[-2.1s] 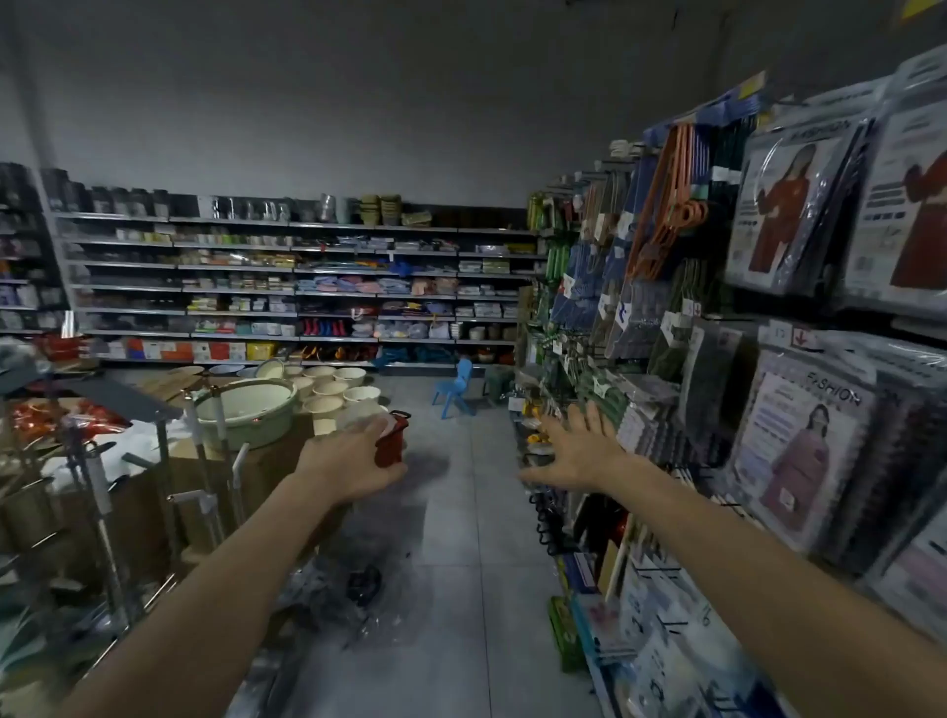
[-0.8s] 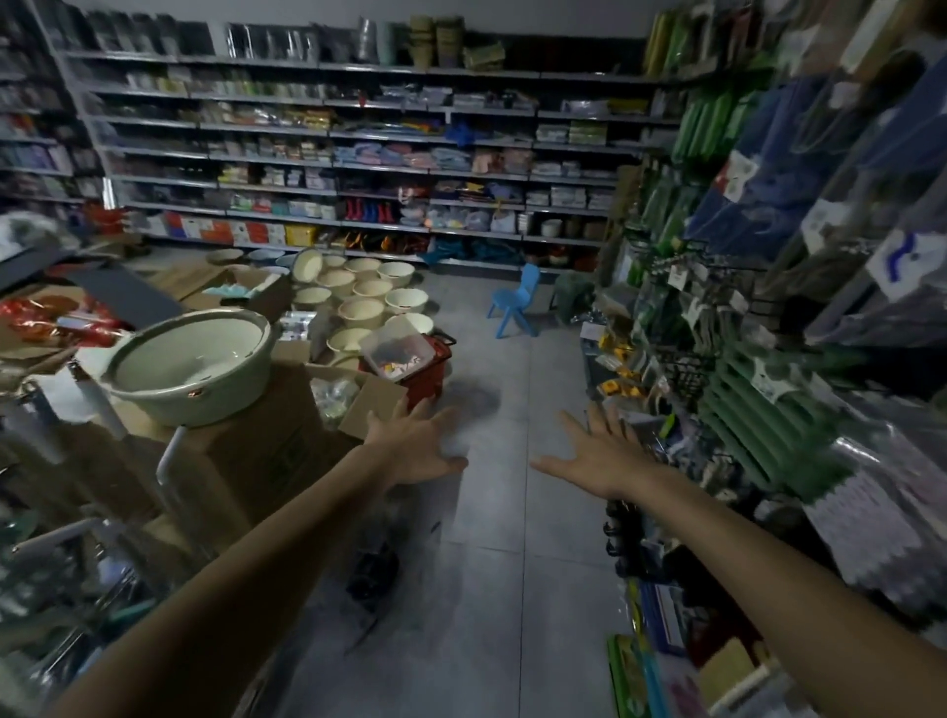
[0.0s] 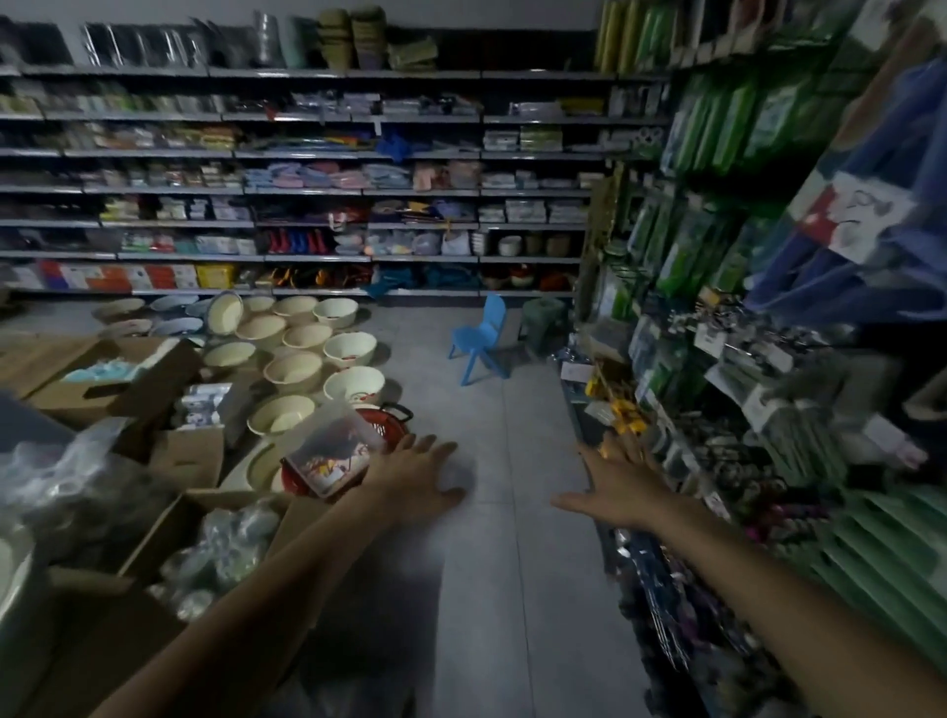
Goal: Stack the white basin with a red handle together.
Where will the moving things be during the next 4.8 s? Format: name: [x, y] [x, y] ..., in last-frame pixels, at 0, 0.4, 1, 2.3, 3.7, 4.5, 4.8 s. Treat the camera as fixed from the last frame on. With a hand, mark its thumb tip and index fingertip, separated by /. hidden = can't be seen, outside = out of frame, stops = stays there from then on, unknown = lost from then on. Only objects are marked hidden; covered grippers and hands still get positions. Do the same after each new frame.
left hand: [463, 490]/[456, 438] [469, 365]/[451, 349] [421, 299]/[409, 289] [376, 260]/[362, 260] [406, 344]/[393, 352] [403, 328]/[389, 336] [405, 325]/[392, 327]
right hand: [552, 496]/[578, 437] [547, 357]/[567, 337] [480, 286]/[491, 273] [400, 250]/[397, 247] [405, 336]/[391, 343] [405, 325]/[388, 325] [406, 315]/[391, 316]

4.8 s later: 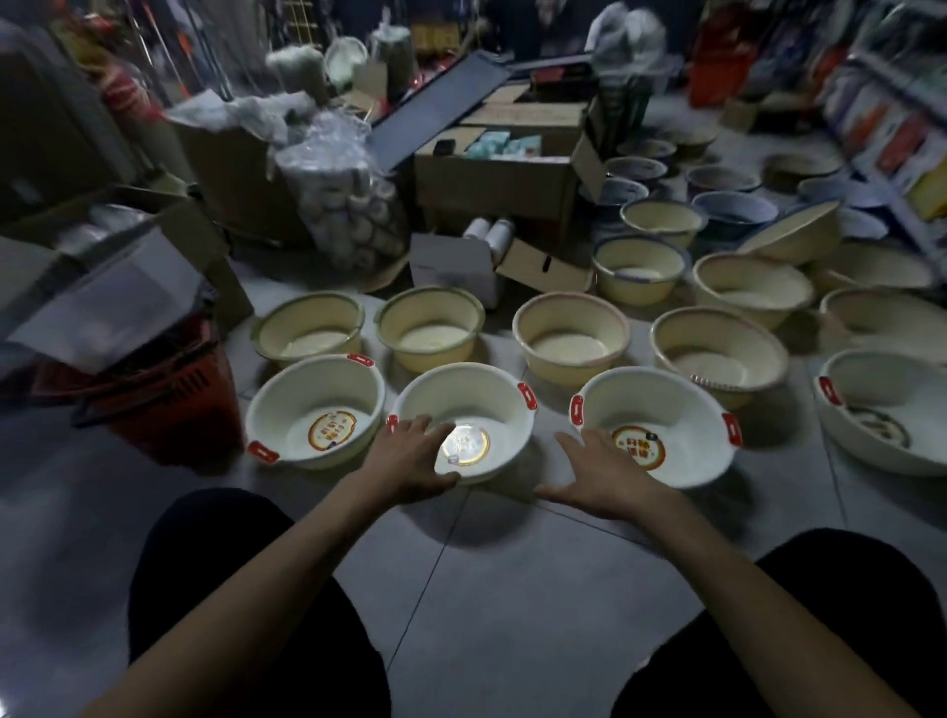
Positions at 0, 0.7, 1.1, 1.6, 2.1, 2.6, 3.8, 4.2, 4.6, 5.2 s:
white basin with red handles: [315, 410] [315, 410] [315, 410] [315, 410] [315, 410] [315, 410] [327, 376] [396, 316] [490, 347] [458, 392]
left hand: [459, 474]/[451, 420] [485, 435]/[490, 402] [455, 402]/[457, 375] [412, 421]/[414, 389] [413, 406]/[407, 380] [344, 448]/[336, 450] [337, 398]/[337, 404] [368, 357]/[366, 362] [418, 374]/[416, 384] [422, 442]/[418, 436]
right hand: [535, 491]/[556, 433] [505, 448]/[512, 425] [523, 401]/[526, 375] [500, 408]/[508, 380] [481, 400]/[484, 367] [443, 434]/[437, 400] [474, 423]/[467, 390] [486, 330]/[504, 319] [560, 341]/[574, 335] [516, 407]/[524, 390]

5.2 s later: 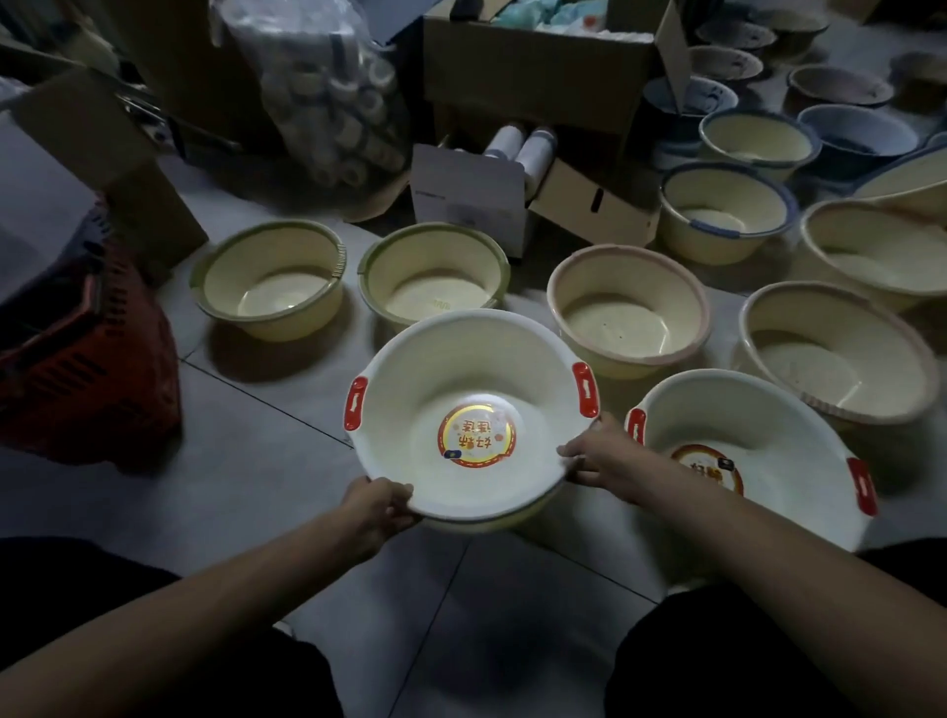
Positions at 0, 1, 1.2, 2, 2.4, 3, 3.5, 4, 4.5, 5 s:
white basin with red handles: [471, 417] [457, 434] [396, 429] [373, 409] stops
white basin with red handles: [481, 524] [442, 447] [384, 441] [319, 472] [319, 472] hidden hidden hidden hidden hidden
white basin with red handles: [747, 459] [747, 459] [747, 459] [747, 459] [747, 459] [747, 459] [747, 459] [744, 489] [628, 384] [384, 382]
left hand: [412, 499]/[406, 483] [408, 515]/[403, 508] [360, 516]/[354, 514] [338, 534]/[341, 558] [440, 463]/[445, 477] [713, 474]/[701, 483] [700, 510]/[671, 512] [692, 520]/[674, 518] [577, 464]/[569, 450] [348, 483]/[322, 475]
right hand: [559, 457]/[570, 423] [514, 505]/[529, 475] [464, 485]/[476, 453] [433, 477]/[437, 466] [534, 462]/[540, 449] [800, 536]/[796, 533] [792, 578]/[817, 592] [787, 581]/[794, 580] [682, 485]/[685, 472] [449, 443]/[460, 427]

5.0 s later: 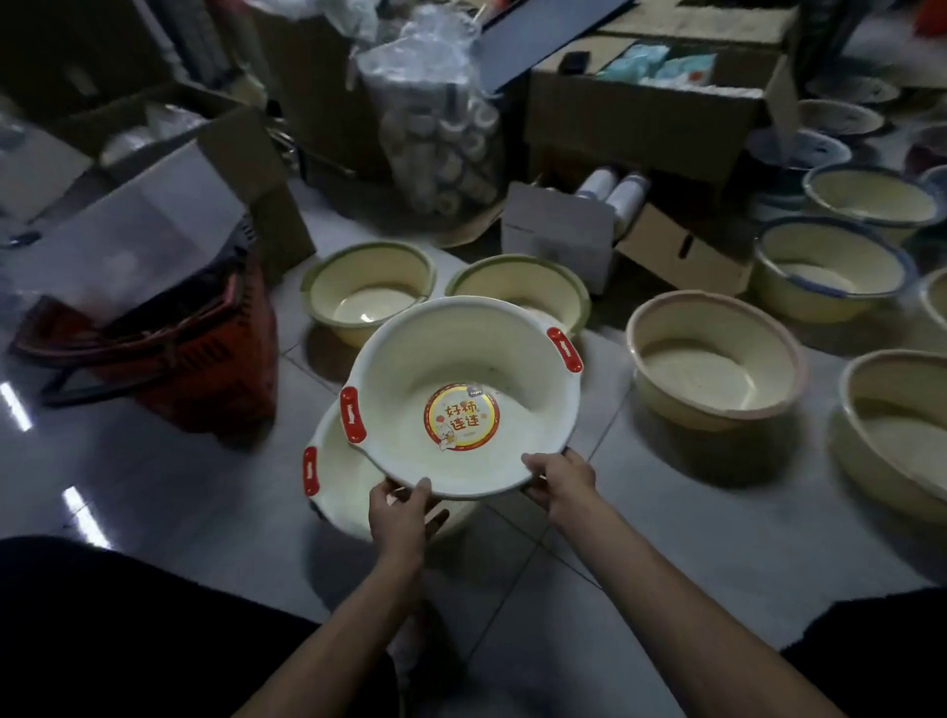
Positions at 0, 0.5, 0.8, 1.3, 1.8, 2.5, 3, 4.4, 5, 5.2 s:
white basin with red handles: [462, 397] [395, 444] [397, 450] [415, 496] stops
white basin with red handles: outside outside outside outside outside outside outside outside outside [913, 281]
left hand: [425, 485]/[401, 474] [357, 517]/[334, 514] [361, 535]/[335, 532] [415, 507]/[403, 498] [731, 460]/[723, 454] outside outside outside [897, 369]/[873, 370] [770, 318]/[743, 322]
right hand: [521, 463]/[532, 449] [449, 491]/[462, 481] [455, 518]/[465, 519] [503, 496]/[506, 497] [877, 506]/[892, 518] outside outside outside outside outside

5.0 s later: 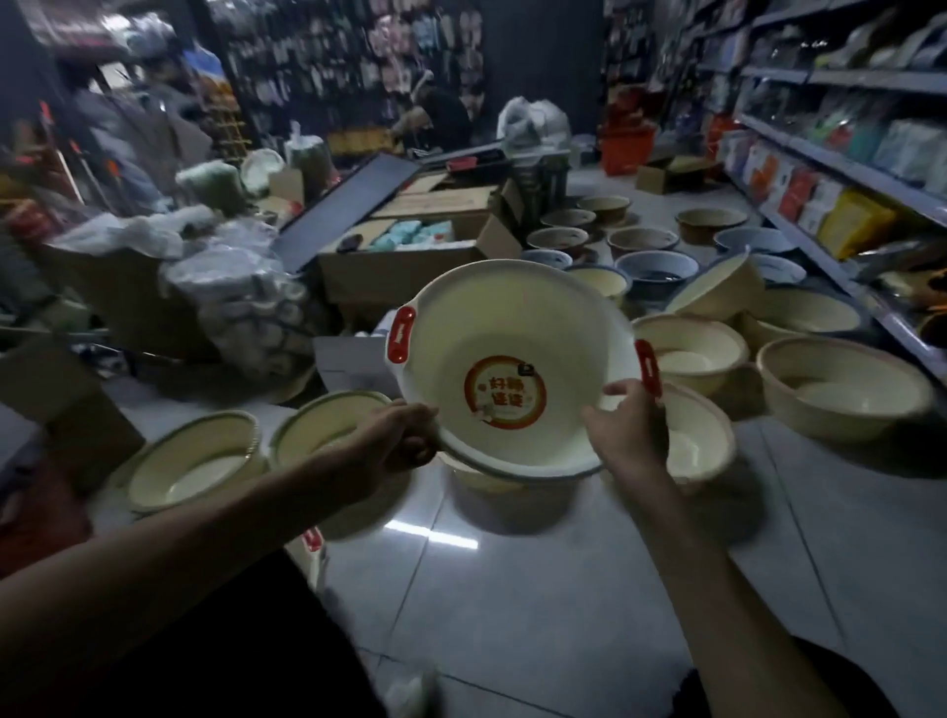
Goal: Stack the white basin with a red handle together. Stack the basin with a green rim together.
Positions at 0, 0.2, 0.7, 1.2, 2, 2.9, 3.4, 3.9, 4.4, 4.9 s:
white basin with red handles: [518, 370] [441, 362] [262, 460] [172, 553] [158, 595] [142, 605] [85, 631] [88, 600] stops
left hand: [436, 415]/[437, 418] [354, 408]/[359, 412] [184, 530]/[194, 528] [118, 646]/[119, 639] [109, 701]/[111, 701] [147, 716]/outside outside [197, 625]/[211, 637] [351, 504]/[365, 508] [455, 468]/[464, 467]
right hand: [584, 405]/[609, 387] [521, 415]/[566, 390] [354, 518]/[365, 507] [274, 570]/[290, 561] [270, 600]/[296, 580] [270, 623]/[280, 608] [220, 643]/[253, 616] [284, 583]/[322, 551] [437, 563]/[465, 526] [493, 478]/[495, 455]

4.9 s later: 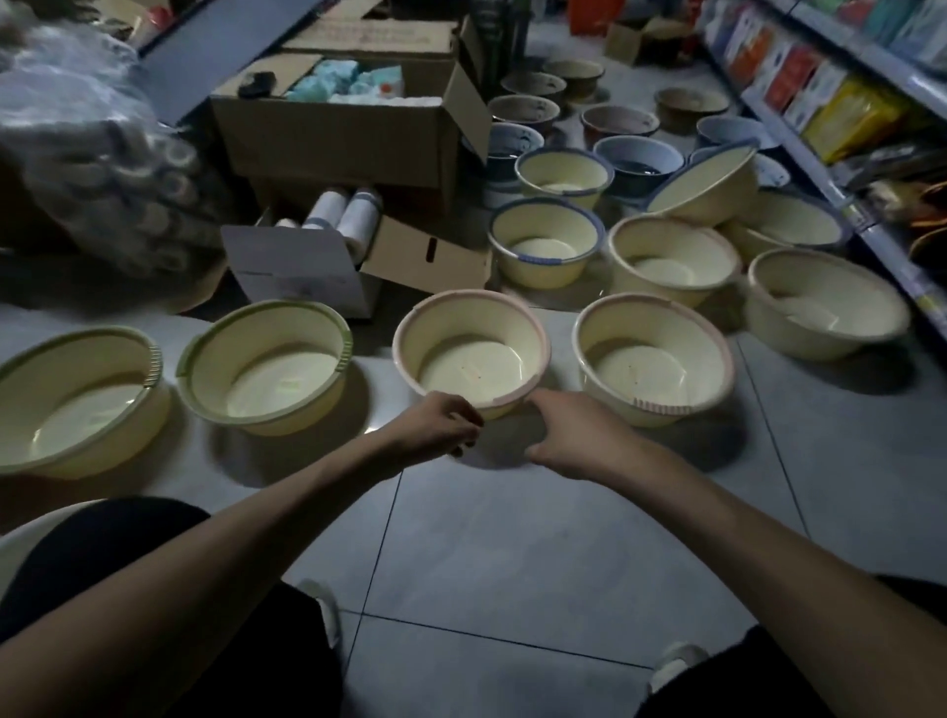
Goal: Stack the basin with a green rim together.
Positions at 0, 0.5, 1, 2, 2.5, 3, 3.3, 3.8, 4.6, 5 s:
cream basin with green rim: [74, 401] [74, 401] [74, 401] [74, 401] [67, 399] [35, 367] [55, 303] [223, 215] [234, 300] [249, 336]
left hand: [472, 432]/[480, 427] [412, 398]/[417, 394] [370, 398]/[376, 390] [168, 423]/[175, 425] [114, 410]/[124, 421] [71, 385]/[73, 392] [83, 338]/[85, 342] [204, 292]/[212, 296] [218, 368]/[215, 373] [242, 388]/[247, 393]
right hand: [532, 448]/[526, 414] [524, 403]/[523, 363] [424, 392]/[425, 364] [253, 408]/[252, 389] [226, 452]/[227, 428] [227, 416]/[233, 390] [243, 364]/[252, 333] [282, 239]/[307, 268] [275, 326]/[294, 324] [260, 361]/[280, 358]

